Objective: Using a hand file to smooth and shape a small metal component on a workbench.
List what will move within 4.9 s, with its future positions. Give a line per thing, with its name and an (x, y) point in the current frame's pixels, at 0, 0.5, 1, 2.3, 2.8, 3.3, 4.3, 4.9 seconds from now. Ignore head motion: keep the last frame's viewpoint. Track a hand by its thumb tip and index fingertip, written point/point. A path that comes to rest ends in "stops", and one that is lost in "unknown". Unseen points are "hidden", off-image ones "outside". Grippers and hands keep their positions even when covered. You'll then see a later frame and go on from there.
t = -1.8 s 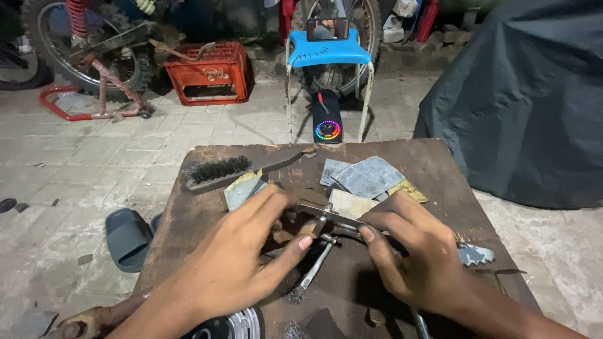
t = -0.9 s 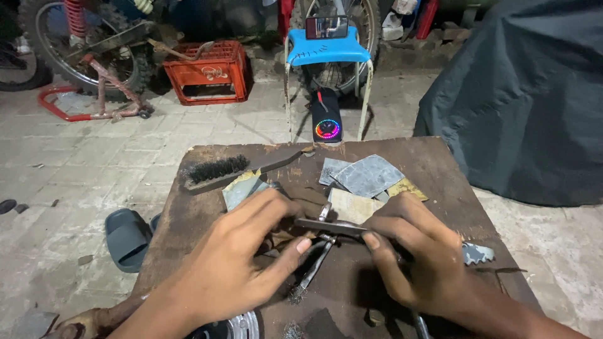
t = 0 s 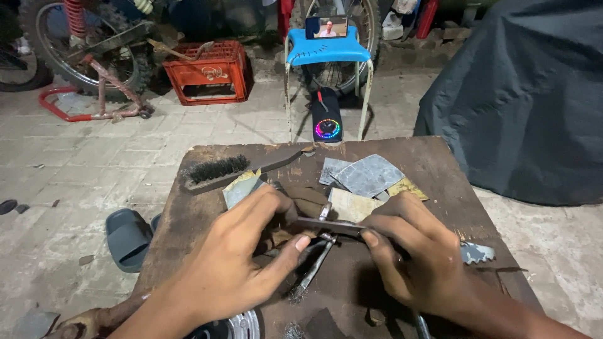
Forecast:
flat metal hand file: (332, 227) (331, 217) (333, 208) (333, 228) (340, 206) (334, 216) (334, 212) (337, 210)
left hand: (306, 240)/(289, 230) (305, 237)/(292, 226) (305, 238)/(294, 190) (306, 242)/(294, 223) (306, 239)/(304, 185) (309, 242)/(306, 201) (308, 242)/(308, 194) (304, 242)/(293, 173)
right hand: (372, 234)/(363, 226) (362, 227)/(361, 222) (363, 219)/(362, 216) (371, 234)/(365, 227) (368, 215)/(354, 198) (364, 225)/(349, 209) stops

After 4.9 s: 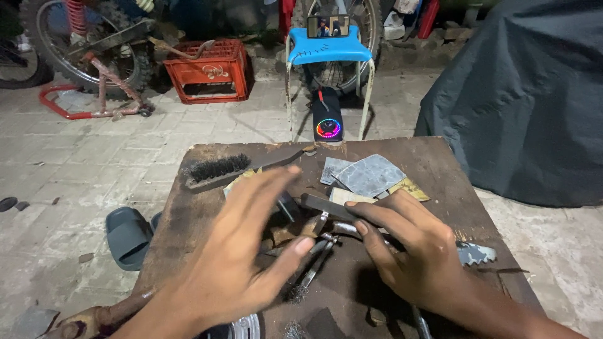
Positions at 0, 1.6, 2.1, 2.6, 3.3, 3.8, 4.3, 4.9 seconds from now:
flat metal hand file: (339, 210) (344, 218) (338, 210) (370, 179) (366, 231) (365, 219) (360, 210) (341, 190)
left hand: (306, 241)/(296, 172) (311, 278)/(295, 256) unknown
right hand: (363, 223)/(354, 208) (354, 232)/(345, 207) (351, 225)/(347, 210) (391, 212)/(394, 194) (389, 264)/(397, 266) (385, 245)/(385, 231) (381, 238)/(383, 222) (358, 207)/(355, 192)

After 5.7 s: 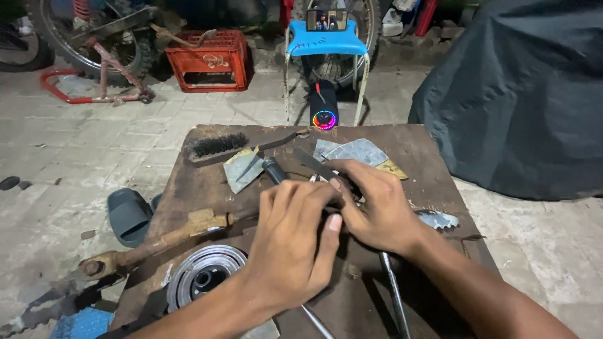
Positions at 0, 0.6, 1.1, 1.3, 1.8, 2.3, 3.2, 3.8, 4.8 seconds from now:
flat metal hand file: (320, 168) (321, 172) (318, 181) (318, 184) (319, 181) (329, 181) (324, 178) (317, 179) (314, 179)
left hand: (338, 220)/(336, 196) (309, 200)/(303, 191) (326, 231)/(329, 228) (360, 263)/(366, 245) (303, 188)/(304, 146) (310, 203)/(308, 157) (322, 202)/(309, 169) (301, 196)/(303, 166) (285, 179)/(293, 175)
right hand: (336, 186)/(328, 166) (335, 186)/(329, 168) (334, 190)/(318, 172) (333, 195)/(318, 172) (335, 189)/(319, 171) (333, 185)/(322, 166) (329, 188)/(322, 172) (331, 189)/(325, 174) (334, 189)/(325, 175)

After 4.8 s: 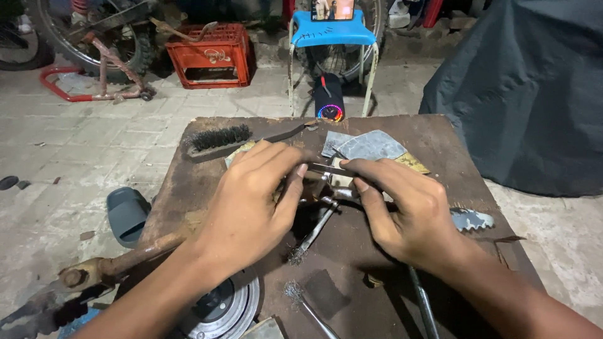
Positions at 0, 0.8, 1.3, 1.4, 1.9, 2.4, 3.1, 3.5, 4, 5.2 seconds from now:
flat metal hand file: (334, 170) (336, 184) (333, 190) (337, 189) (325, 198) (331, 194) (326, 201) (327, 195) (335, 190) (334, 192)
left hand: (301, 170)/(309, 166) (317, 180)/(318, 179) (309, 183)/(304, 182) (311, 182)/(304, 182) (294, 195)/(297, 190) (293, 193)/(298, 187) (288, 200)/(298, 194) (312, 194)/(299, 194) (318, 186)/(300, 189) (320, 198)/(313, 178)
right hand: (357, 182)/(347, 166) (352, 190)/(344, 178) (343, 204)/(341, 189) (351, 202)/(343, 185) (337, 211)/(334, 198) (344, 208)/(338, 194) (339, 212)/(335, 200) (336, 202)/(336, 190) (346, 198)/(343, 189) (341, 201)/(346, 186)

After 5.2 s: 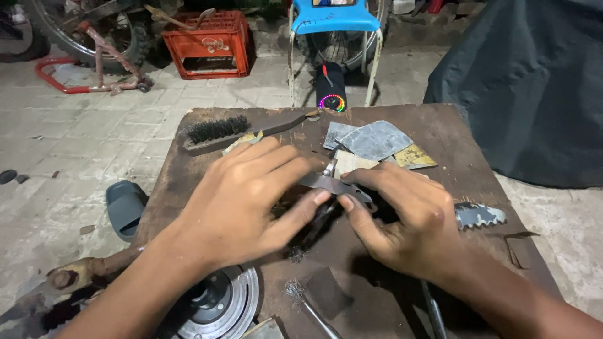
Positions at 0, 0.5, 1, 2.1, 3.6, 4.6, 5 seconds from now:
flat metal hand file: (337, 186) (332, 242) (340, 243) (335, 190) (336, 183) (331, 187) (330, 186)
left hand: (322, 194)/(314, 172) (312, 185)/(296, 185) (322, 227)/(307, 214) (304, 185)/(293, 179) (309, 179)/(291, 174) (306, 181)/(303, 161) (305, 178)/(296, 163)
right hand: (344, 197)/(350, 181) (341, 197)/(343, 177) (338, 255)/(339, 233) (346, 197)/(348, 188) (349, 193)/(350, 188) (342, 197)/(338, 185) (340, 199)/(338, 179)

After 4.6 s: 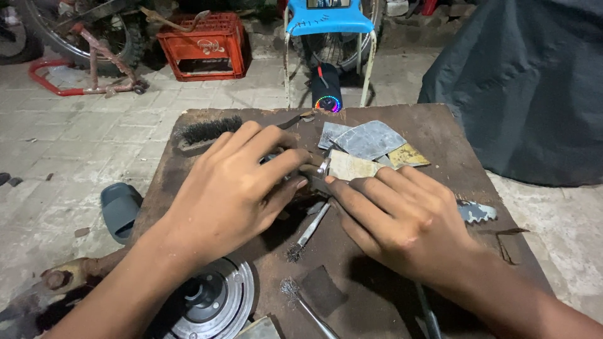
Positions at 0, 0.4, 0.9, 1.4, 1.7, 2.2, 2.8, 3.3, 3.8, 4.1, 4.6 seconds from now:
left hand: (301, 181)/(298, 161) (301, 178)/(291, 163) (309, 186)/(303, 162) (301, 178)/(295, 172) (299, 181)/(290, 178) (300, 179)/(289, 178) (300, 177)/(286, 179) (301, 171)/(287, 176) (304, 179)/(291, 181) stops
right hand: (337, 197)/(332, 184) (334, 199)/(333, 179) (332, 203)/(333, 178) (340, 196)/(344, 182) (336, 200)/(340, 187) (341, 196)/(347, 190) (335, 199)/(344, 189) (342, 196)/(345, 184) (341, 196)/(346, 189) (338, 199)/(342, 194) (339, 196)/(356, 206)

